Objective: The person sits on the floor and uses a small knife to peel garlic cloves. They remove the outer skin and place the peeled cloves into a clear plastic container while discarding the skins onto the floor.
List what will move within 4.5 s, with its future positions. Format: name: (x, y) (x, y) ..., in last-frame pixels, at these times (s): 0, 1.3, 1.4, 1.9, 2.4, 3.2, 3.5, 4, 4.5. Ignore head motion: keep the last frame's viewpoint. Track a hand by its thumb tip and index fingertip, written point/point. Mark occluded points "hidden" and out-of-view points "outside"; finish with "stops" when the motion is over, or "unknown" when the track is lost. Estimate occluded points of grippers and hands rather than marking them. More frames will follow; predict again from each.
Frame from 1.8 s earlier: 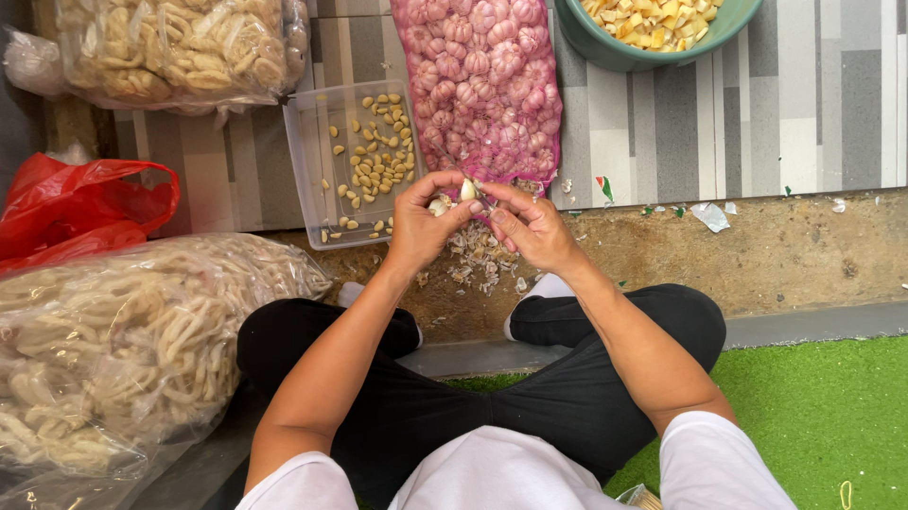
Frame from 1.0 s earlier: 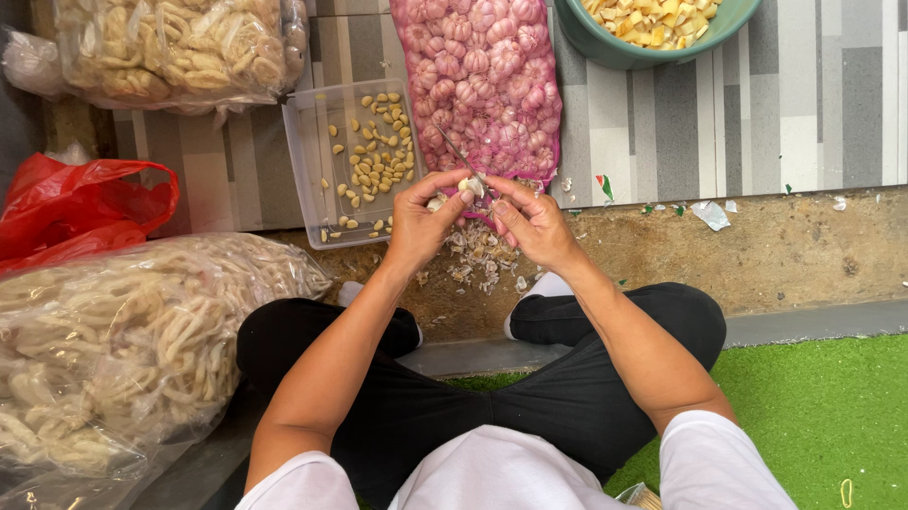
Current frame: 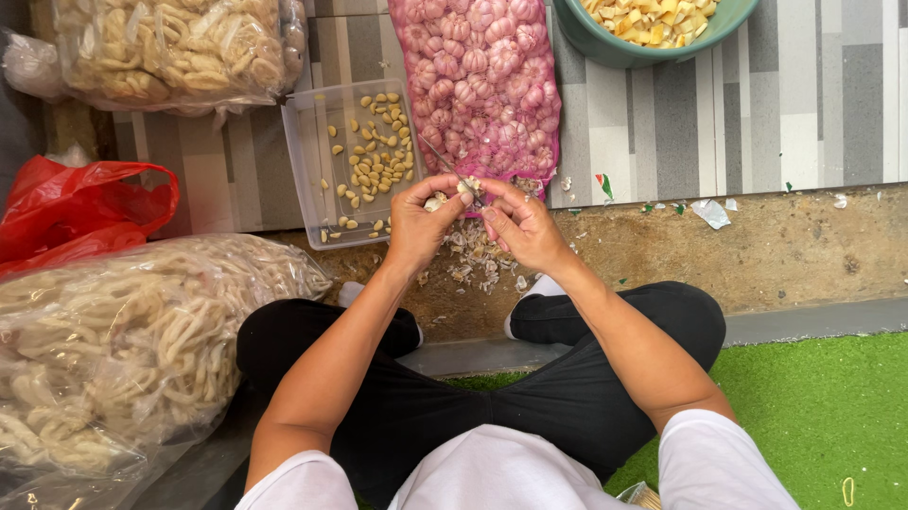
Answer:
small paring knife: (474, 197) (480, 200) (481, 200) (495, 203) (492, 217) (484, 197) (489, 187) (493, 159) (492, 130)
garlic clove: (465, 187) (469, 184) (469, 184) (429, 184) hidden hidden hidden hidden hidden
garlic clove: hidden hidden hidden hidden hidden (466, 180) (476, 173) (471, 157) (469, 130)
bunch of unpeeled garlic cloves: (434, 203) (435, 201) (436, 199) (409, 180) (384, 162) (439, 174) (461, 179) (450, 166) (449, 141)
left hand: (468, 197)/(462, 182) (469, 195)/(465, 183) (470, 194)/(467, 183) (430, 190)/(432, 180) (383, 155)/(383, 130) (477, 189)/(476, 158) (477, 185)/(487, 156) (474, 160)/(472, 144) (465, 144)/(470, 114)
right hand: (487, 215)/(476, 183) (488, 214)/(479, 183) (487, 214)/(481, 180) (508, 205)/(495, 182) (513, 227)/(498, 215) (491, 215)/(481, 174) (499, 205)/(489, 169) (495, 175)/(489, 150) (499, 151)/(485, 125)

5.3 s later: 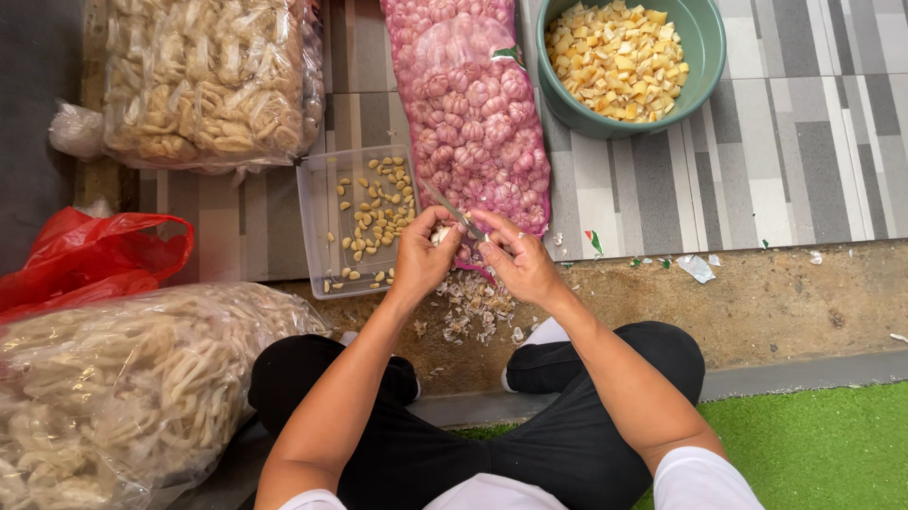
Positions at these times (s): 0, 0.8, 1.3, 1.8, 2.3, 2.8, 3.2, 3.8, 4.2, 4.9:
small paring knife: (470, 227) (467, 230) (481, 242) (488, 240) (516, 219) (486, 244) (487, 242) (481, 240) stops
garlic clove: (460, 227) (460, 227) (467, 231) (475, 230) (472, 240) (469, 231) stops
left hand: (462, 227)/(463, 221) (463, 229)/(462, 227) (472, 236)/(468, 228) (469, 235)/(475, 221) (476, 248)/(481, 228) (469, 242)/(466, 223) (474, 247)/(475, 227) (468, 238)/(467, 225) (469, 240)/(465, 226) (477, 242)/(474, 225)
right hand: (480, 248)/(473, 210) (480, 253)/(475, 216) (487, 251)/(477, 226) (496, 246)/(485, 228) (519, 225)/(508, 211) (498, 251)/(487, 224) (494, 251)/(483, 226) (492, 253)/(479, 223) (489, 256)/(477, 228) (491, 254)/(481, 233)

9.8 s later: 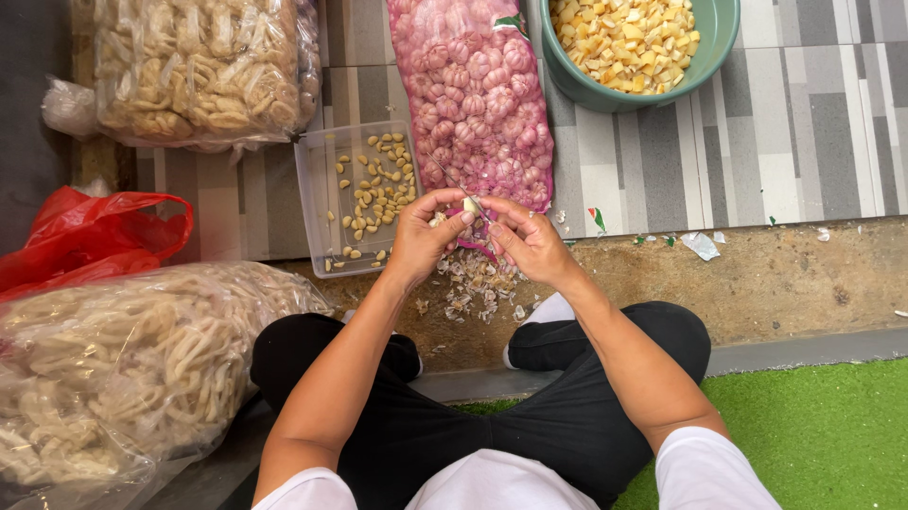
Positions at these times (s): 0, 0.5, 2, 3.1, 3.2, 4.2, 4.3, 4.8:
small paring knife: (484, 215) (485, 218) (479, 208) (481, 215) (477, 214) (488, 235) (488, 236) (499, 204)
left hand: (470, 217)/(467, 196) (474, 216)/(469, 202) (471, 221)/(469, 196) (464, 213)/(463, 198) (462, 210)/(459, 197) (402, 191)/(403, 187) (397, 169)/(410, 169) (441, 199)/(445, 181)
right hand: (491, 230)/(481, 200) (494, 233)/(483, 198) (492, 228)/(480, 202) (491, 231)/(479, 200) (490, 232)/(478, 200) (511, 244)/(497, 234) (512, 243)/(511, 250) (516, 215)/(505, 219)

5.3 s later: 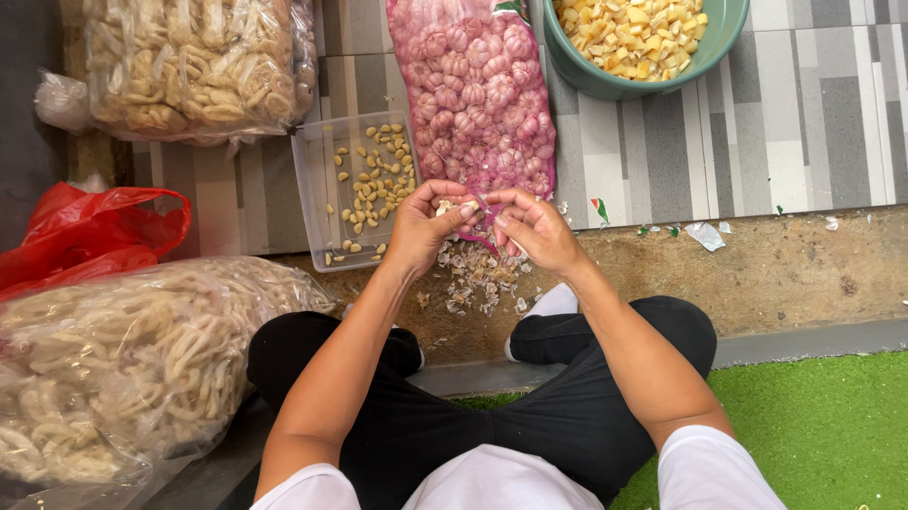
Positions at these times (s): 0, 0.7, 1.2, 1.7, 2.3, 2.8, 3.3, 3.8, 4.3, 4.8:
small paring knife: (491, 215) (478, 210) (490, 217) (488, 207) (492, 219) (484, 217) (525, 187) (485, 206) stops
left hand: (466, 208)/(463, 190) (475, 216)/(469, 207) (479, 218)/(473, 209) (481, 221)/(474, 210) (478, 222)/(478, 208) (482, 226)/(470, 215) (477, 223)/(480, 199) (478, 216)/(472, 202) (483, 223)/(474, 215) (480, 220)/(471, 214)
right hand: (499, 219)/(486, 202) (490, 227)/(479, 202) (493, 223)/(489, 217) (499, 217)/(495, 215) (498, 227)/(487, 211) (492, 231)/(483, 212) (531, 195)/(520, 189) (494, 220)/(481, 198) (496, 220)/(487, 211) (494, 218)/(483, 211)

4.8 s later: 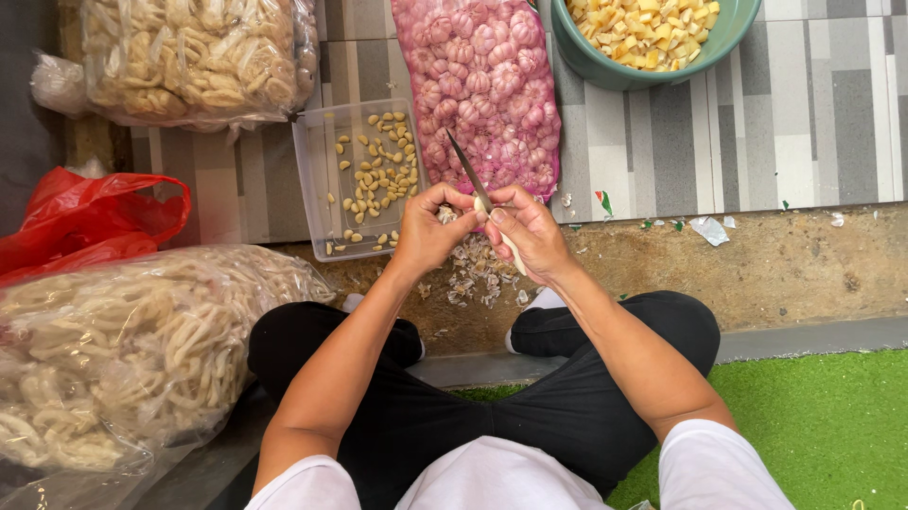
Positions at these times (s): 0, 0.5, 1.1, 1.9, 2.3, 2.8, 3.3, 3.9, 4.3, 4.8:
garlic clove: (480, 205) (477, 207) (472, 199) (471, 195) (471, 192) (470, 193) (464, 191) (465, 192) stops
left hand: (481, 214)/(472, 208) (480, 215)/(469, 209) (476, 208)/(470, 199) (469, 203)/(466, 189) (467, 201)/(471, 186) (470, 203)/(469, 185) (465, 201)/(462, 185) (462, 200)/(467, 185) stops
right hand: (495, 212)/(484, 206) (492, 214)/(481, 200) (499, 213)/(483, 192) stops

